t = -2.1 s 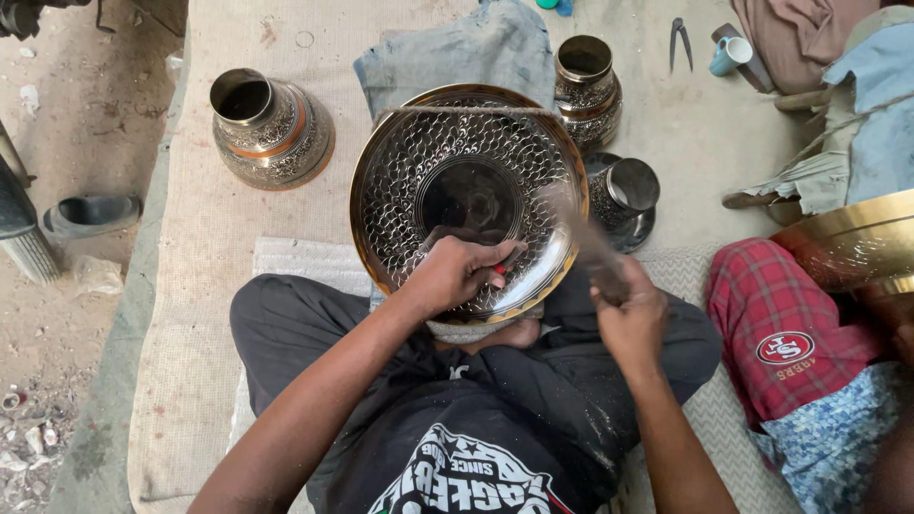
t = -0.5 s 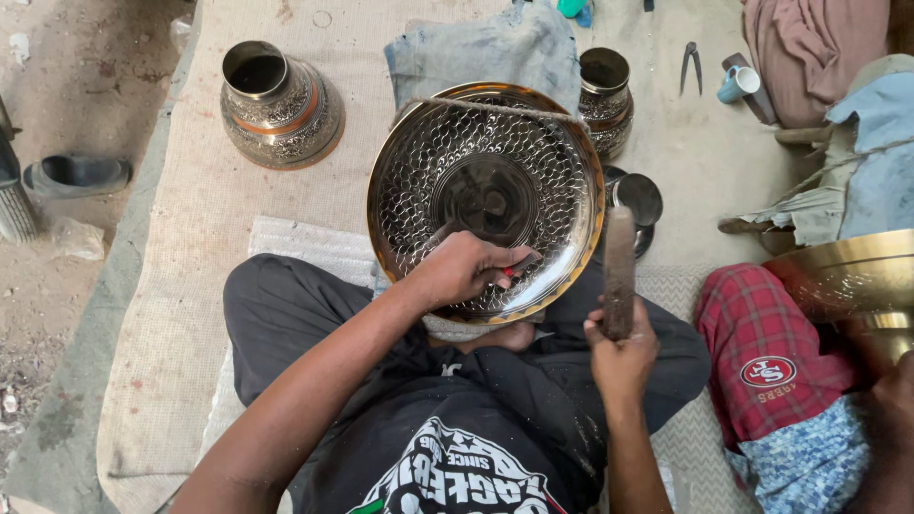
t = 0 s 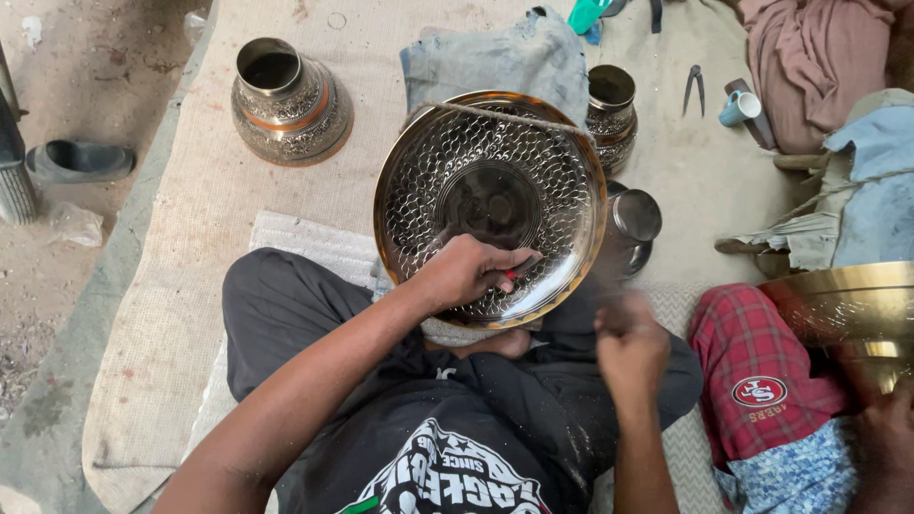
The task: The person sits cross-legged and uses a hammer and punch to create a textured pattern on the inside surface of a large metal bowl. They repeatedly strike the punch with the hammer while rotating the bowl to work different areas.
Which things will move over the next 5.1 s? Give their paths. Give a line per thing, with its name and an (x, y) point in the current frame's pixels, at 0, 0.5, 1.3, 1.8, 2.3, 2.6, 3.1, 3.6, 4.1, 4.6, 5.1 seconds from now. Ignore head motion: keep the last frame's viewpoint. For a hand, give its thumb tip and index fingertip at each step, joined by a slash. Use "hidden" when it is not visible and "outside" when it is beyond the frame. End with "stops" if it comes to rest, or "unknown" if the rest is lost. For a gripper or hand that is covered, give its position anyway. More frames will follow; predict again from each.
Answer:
wooden stick mallet: (611, 278) (596, 281) (578, 302) (614, 297) (597, 316) (578, 315) (684, 313) (586, 322) (574, 319) (569, 319) (558, 328)
small metal punch with red band: (516, 271) (512, 283) (510, 287) (510, 288) (509, 295) (508, 297) (511, 290) (509, 300) (507, 301) (502, 304) (496, 303)
left hand: (509, 283)/(539, 249) (502, 291)/(527, 260) (499, 290)/(527, 263) (501, 295)/(525, 269) (491, 301)/(530, 275) (489, 299)/(528, 278) (497, 297)/(529, 269) (494, 306)/(531, 278) (487, 308)/(525, 282) (498, 305)/(515, 301) (478, 306)/(513, 289)
right hand: (604, 315)/(610, 301) (610, 327)/(631, 292) (609, 339)/(605, 311) (593, 331)/(615, 305) (587, 342)/(606, 320) (599, 349)/(611, 317) (610, 325)/(647, 308) (596, 359)/(608, 333) (594, 355)/(603, 316) (573, 357)/(595, 326) (576, 366)/(590, 333)

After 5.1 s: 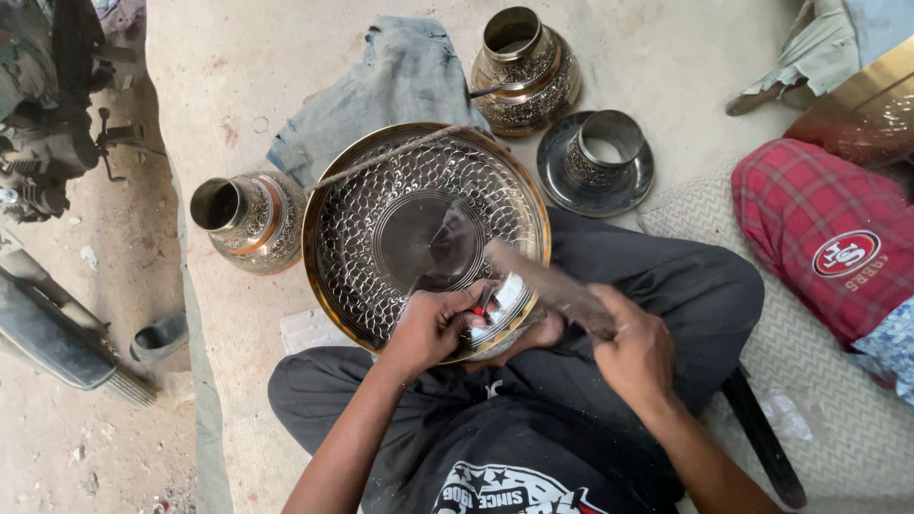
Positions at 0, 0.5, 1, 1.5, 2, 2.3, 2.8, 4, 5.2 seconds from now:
wooden stick mallet: (560, 293) (557, 294) (660, 251) (581, 301) (565, 310) (564, 293) (551, 306) (555, 304) (611, 244)
small metal punch with red band: (481, 304) (481, 303) (482, 299) (480, 308) (480, 310) (479, 310) (477, 310) (479, 302) (462, 244)
left hand: (467, 315)/(490, 282) (469, 311)/(489, 291) (472, 318)/(487, 279) (476, 316)/(489, 284) (472, 324)/(486, 311) (469, 324)/(486, 295) (470, 322)/(482, 296) (472, 306)/(490, 282) (459, 262)/(462, 219)
right hand: (597, 320)/(593, 282) (587, 328)/(586, 288) (605, 291)/(636, 259) (621, 331)/(607, 283) (605, 337)/(591, 293) (589, 332)/(595, 292) (588, 339)/(583, 300) (591, 340)/(583, 302) (562, 285)/(592, 241)

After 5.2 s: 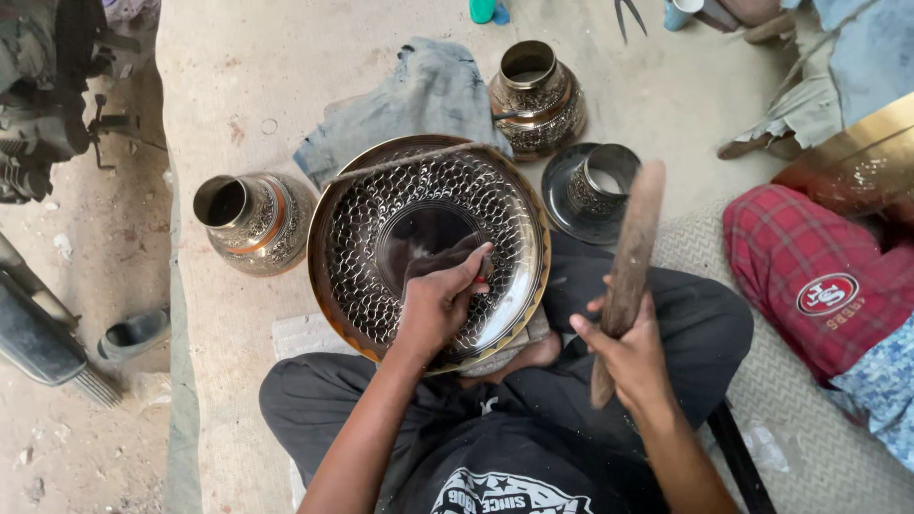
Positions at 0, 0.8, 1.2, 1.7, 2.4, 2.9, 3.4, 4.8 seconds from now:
wooden stick mallet: (628, 278) (541, 225) (548, 229) (553, 271) (548, 249) (569, 258) (546, 269) (561, 250)
small metal punch with red band: (484, 268) (476, 272) (474, 274) (475, 280) (479, 278) (472, 279) (475, 283) (478, 288)
left hand: (479, 286)/(487, 243) (465, 286)/(479, 249) (467, 286)/(479, 265) (464, 285)/(481, 254) (476, 292)/(483, 258) (463, 294)/(476, 253) (461, 292)/(481, 259) (460, 304)/(485, 267)
right hand: (577, 316)/(608, 274) (589, 282)/(572, 235) (593, 280)/(573, 246) (592, 293)/(580, 250) (589, 293)/(579, 265) (612, 291)/(603, 247) (586, 290)/(581, 252) (591, 306)/(588, 269)

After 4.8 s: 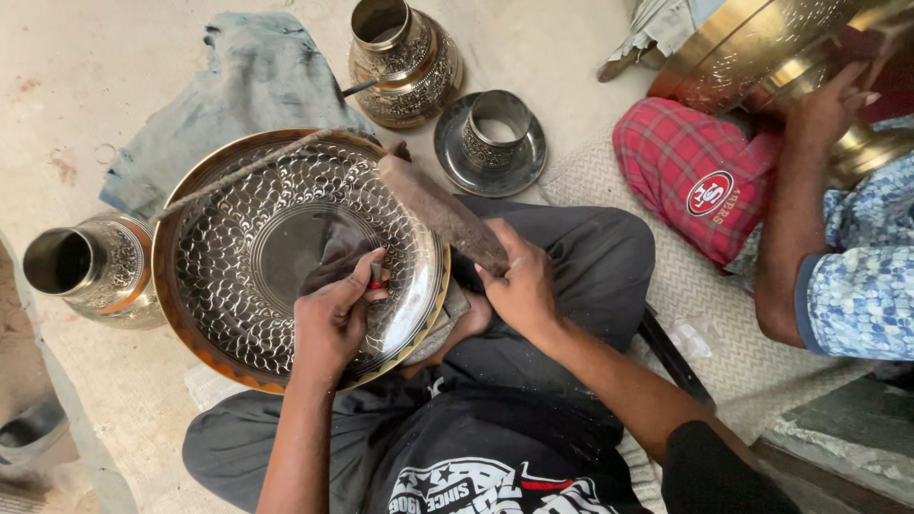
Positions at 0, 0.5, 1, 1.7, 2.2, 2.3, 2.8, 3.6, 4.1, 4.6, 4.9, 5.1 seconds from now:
wooden stick mallet: (446, 217) (446, 248) (444, 227) (456, 179) (440, 233) (489, 174) (447, 237) (450, 206) (494, 139) (476, 188) (469, 176) (466, 187)
small metal punch with red band: (376, 277) (381, 278) (376, 267) (375, 270) (376, 278) (382, 270) (376, 276) (323, 258) (354, 245) (389, 256) stops
left hand: (362, 298)/(375, 255) (366, 295)/(384, 256) (372, 281)/(372, 234) (381, 284)/(369, 247) (376, 283)/(370, 250) (379, 284)/(378, 255) (371, 285)/(371, 244) (346, 271)/(309, 231) (375, 259)/(340, 208) (380, 280)/(386, 223) (380, 283)/(387, 233) (378, 288)/(387, 235)
right hand: (489, 264)/(475, 230) (493, 255)/(481, 223) (507, 255)/(487, 227) (491, 237)/(470, 208) (489, 241)/(478, 213) (484, 245)/(480, 216) (497, 248)/(485, 221) (461, 267)/(470, 237) (464, 205)/(477, 182) (506, 229)/(518, 186) (501, 234)/(497, 201) (501, 240)/(495, 205)

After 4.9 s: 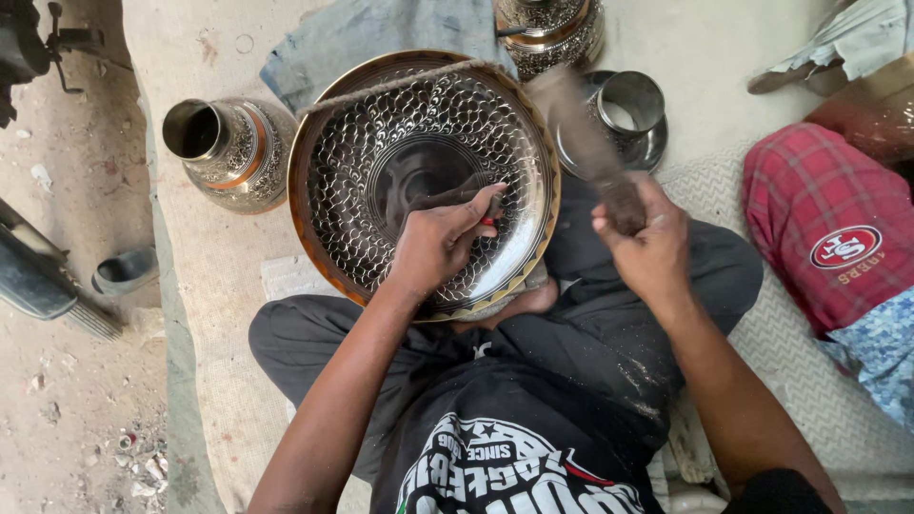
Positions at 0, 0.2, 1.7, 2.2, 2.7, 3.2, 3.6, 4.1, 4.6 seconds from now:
wooden stick mallet: (591, 154) (586, 165) (590, 181) (642, 171) (573, 229) (631, 201) (622, 207) (575, 228) (588, 198)
left hand: (470, 233)/(495, 187) (466, 238)/(494, 190) (480, 231)/(501, 181) (485, 240)/(504, 201) (480, 234)/(501, 205) (478, 241)/(497, 222) (477, 240)/(503, 213) (484, 242)/(506, 202) (483, 243)/(496, 190)
right hand: (604, 222)/(613, 186) (602, 228)/(609, 191) (609, 242)/(617, 204) (606, 232)/(629, 187) (612, 255)/(616, 219) (604, 261)/(621, 228) (602, 266)/(618, 233) (609, 260)/(614, 228) (622, 249)/(627, 220)

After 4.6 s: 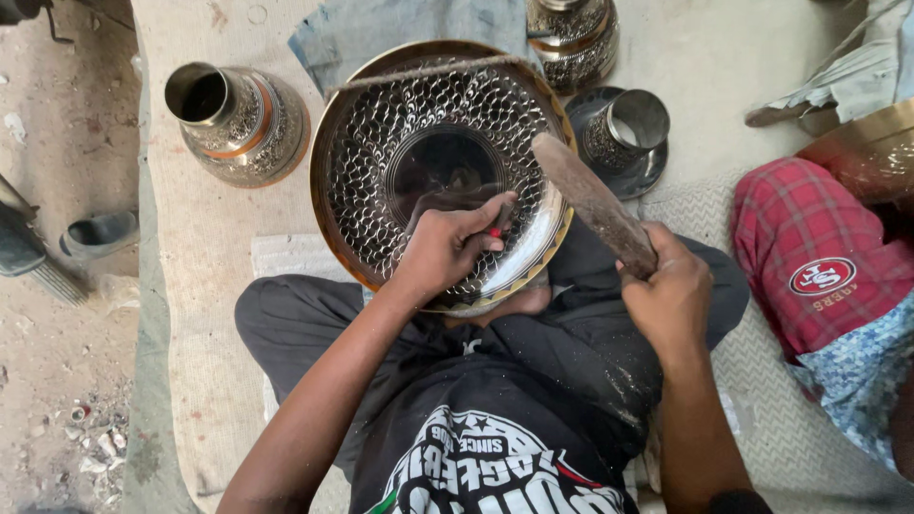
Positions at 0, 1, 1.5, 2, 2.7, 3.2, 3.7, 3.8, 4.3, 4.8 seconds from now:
wooden stick mallet: (597, 207) (612, 189) (577, 229) (632, 211) (577, 233) (597, 199) (612, 184) (577, 227) (613, 200) (594, 224)
small metal punch with red band: (498, 224) (502, 230) (501, 233) (504, 233) (502, 232) (501, 238) stops
left hand: (491, 240)/(510, 189) (487, 243)/(512, 205) (492, 245)/(510, 211) (485, 245)/(505, 229) (488, 242)/(513, 202) (495, 252)/(512, 212) (495, 253)/(506, 225) stops
right hand: (625, 260)/(632, 232) (621, 253)/(620, 213) (613, 259)/(624, 228) (612, 265)/(623, 240) (615, 267)/(628, 229) (632, 244)/(641, 202) (618, 246)/(619, 210) (623, 246)/(620, 207) (610, 256)/(623, 221) (618, 268)/(616, 233)

